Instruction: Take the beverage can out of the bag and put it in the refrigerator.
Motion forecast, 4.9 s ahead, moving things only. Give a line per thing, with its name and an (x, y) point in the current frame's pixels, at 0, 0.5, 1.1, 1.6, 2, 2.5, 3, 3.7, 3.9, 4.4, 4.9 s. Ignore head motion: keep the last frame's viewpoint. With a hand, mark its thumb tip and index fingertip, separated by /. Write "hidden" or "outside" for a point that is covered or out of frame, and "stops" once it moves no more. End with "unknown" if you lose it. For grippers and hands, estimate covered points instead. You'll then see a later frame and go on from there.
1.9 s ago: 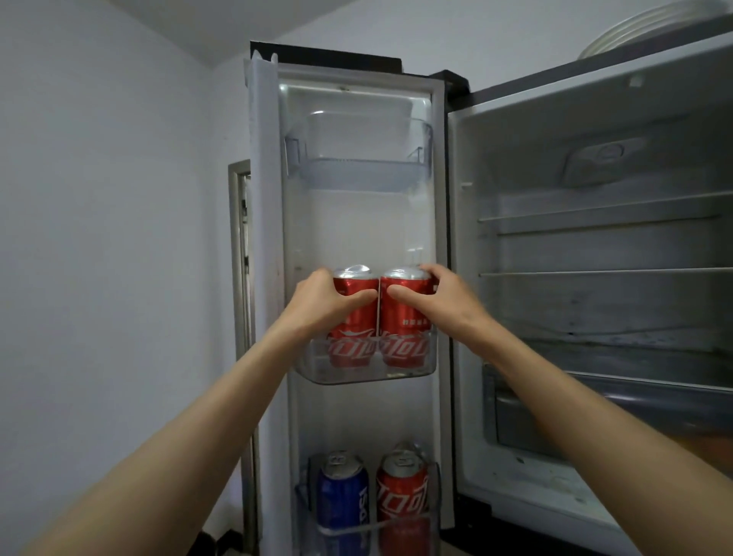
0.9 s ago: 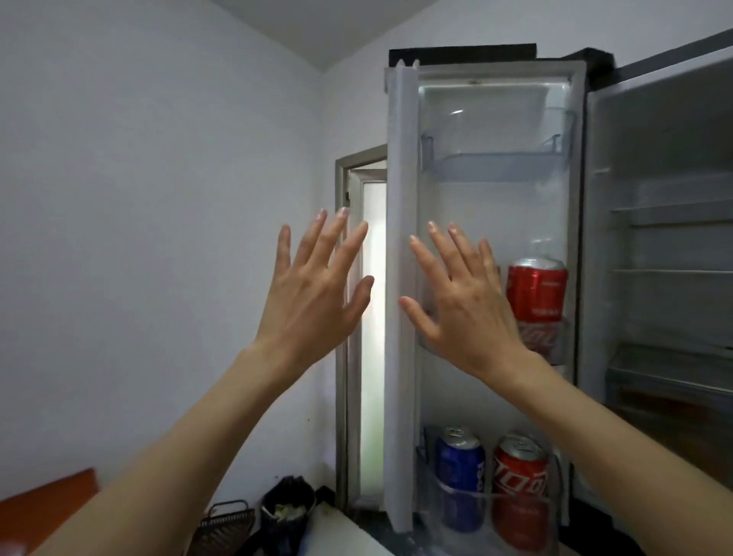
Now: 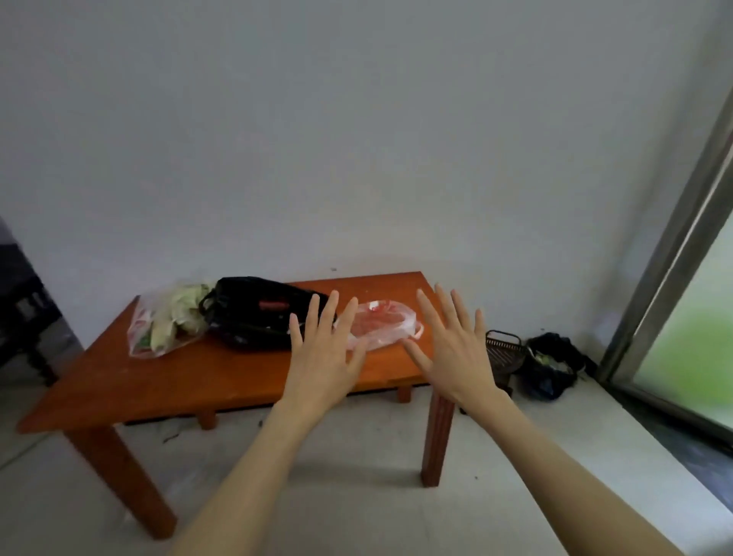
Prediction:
red soda can: (274, 305) (274, 305) (274, 305) (274, 305) (277, 304) (279, 296) (304, 264) (478, 396) (602, 507) hidden hidden
left hand: (366, 333)/(352, 293) (298, 328)/(290, 306) (277, 304)/(273, 292) (271, 298)/(274, 284) (273, 315)/(278, 293) (279, 302)/(275, 290) (308, 271)/(308, 260) (474, 422)/(490, 382) (584, 543)/(620, 501) unknown
right hand: (403, 337)/(417, 293) (336, 323)/(344, 296) (303, 298)/(305, 288) (281, 294)/(283, 282) (285, 302)/(286, 294) (283, 280)/(288, 275) (330, 277)/(344, 265) (506, 464)/(576, 458) outside unknown

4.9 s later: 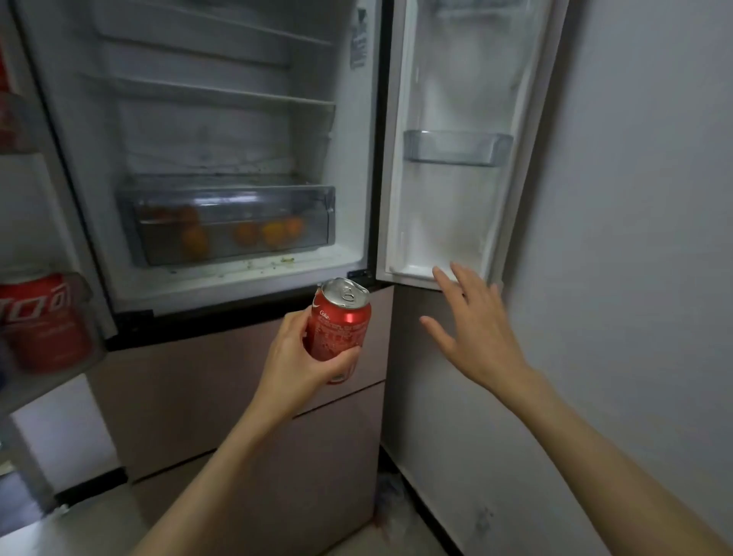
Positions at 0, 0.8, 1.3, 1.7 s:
red soda can: (338, 329) (468, 78) (456, 140) (455, 146)
left hand: (358, 353)/(336, 310) (482, 95)/(476, 46) (468, 138)/(466, 120) (468, 126)/(465, 118)
right hand: (424, 318)/(437, 270) (479, 164)/(492, 132) stops

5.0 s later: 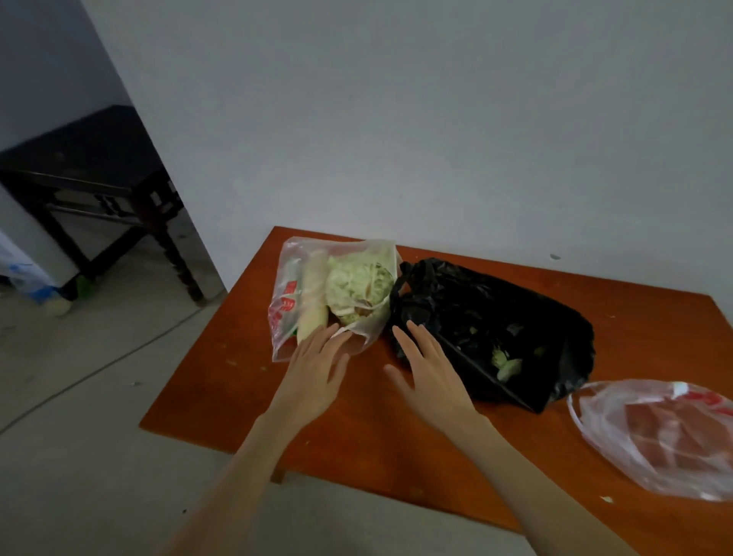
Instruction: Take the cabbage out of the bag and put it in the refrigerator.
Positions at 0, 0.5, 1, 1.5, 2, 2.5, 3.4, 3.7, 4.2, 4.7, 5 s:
green cabbage: (359, 285) (359, 285) (359, 285) (359, 285) (355, 286) (356, 290) (364, 300) (363, 311) (356, 313) (401, 296) (593, 526)
clear plastic bag with red print: (330, 296) (330, 294) (330, 304) (331, 294) (328, 313) (333, 305) (324, 298) stops
left hand: (344, 353)/(348, 328) (327, 312)/(333, 299) (329, 275)/(330, 263) (370, 237)/(377, 229) (368, 249)/(367, 257) (400, 247)/(380, 261) (366, 265)/(350, 269) (362, 279)/(348, 275) (351, 284)/(340, 276) (376, 276)/(380, 236) outside/(575, 399)
right hand: (385, 358)/(394, 318) (353, 335)/(352, 321) (361, 346)/(368, 333) (359, 271)/(376, 255) (340, 287)/(364, 268) (346, 295)/(365, 280) (372, 292)/(372, 289) (379, 295)/(394, 321) (364, 295)/(379, 311) (405, 314)/(435, 301) outside

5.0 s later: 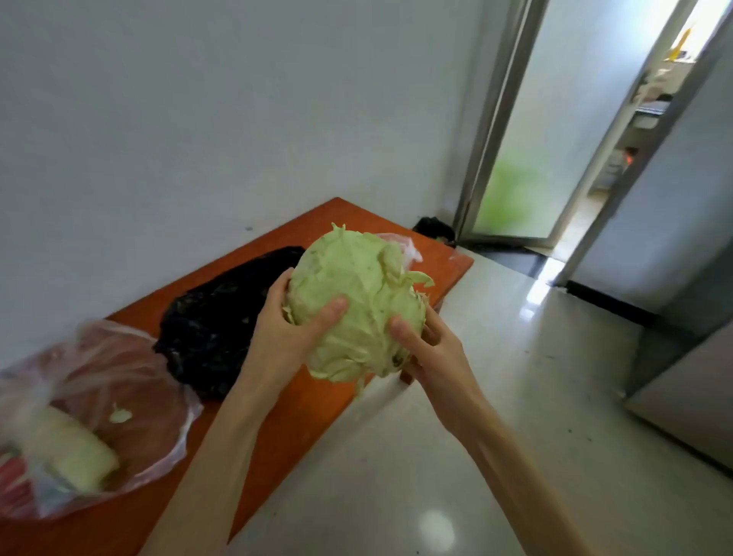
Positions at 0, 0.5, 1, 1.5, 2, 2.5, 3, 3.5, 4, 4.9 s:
green cabbage: (355, 304) outside outside outside outside outside outside outside outside outside
left hand: (346, 302)/(301, 258) outside outside outside outside outside outside outside outside outside
right hand: (390, 324)/(394, 291) outside outside outside outside outside outside outside outside outside

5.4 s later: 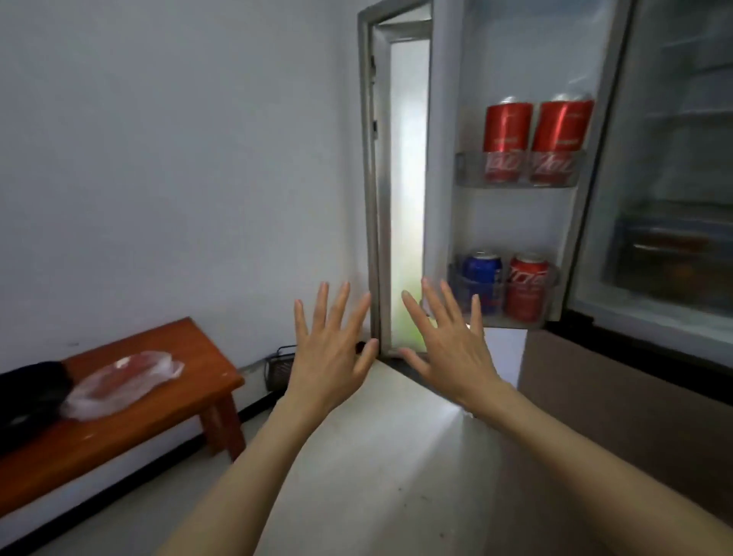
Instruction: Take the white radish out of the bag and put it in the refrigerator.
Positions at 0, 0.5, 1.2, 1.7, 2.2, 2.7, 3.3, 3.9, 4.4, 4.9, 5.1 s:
left hand: (374, 339)/(363, 295) outside outside outside outside outside outside outside outside outside outside
right hand: (398, 351)/(407, 293) (19, 449)/(23, 381) outside outside outside outside outside outside outside outside outside

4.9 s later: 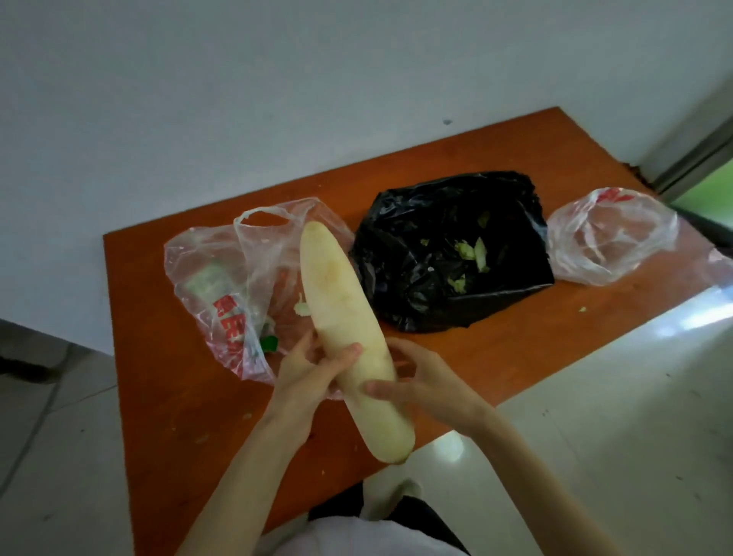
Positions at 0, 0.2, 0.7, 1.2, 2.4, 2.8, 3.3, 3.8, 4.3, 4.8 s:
long white radish: (353, 340) (428, 326) outside hidden hidden hidden hidden hidden hidden hidden
left hand: (363, 351)/(343, 324) (453, 380)/(405, 309) outside unknown
right hand: (359, 383)/(366, 339) (434, 407)/(449, 350) outside outside unknown

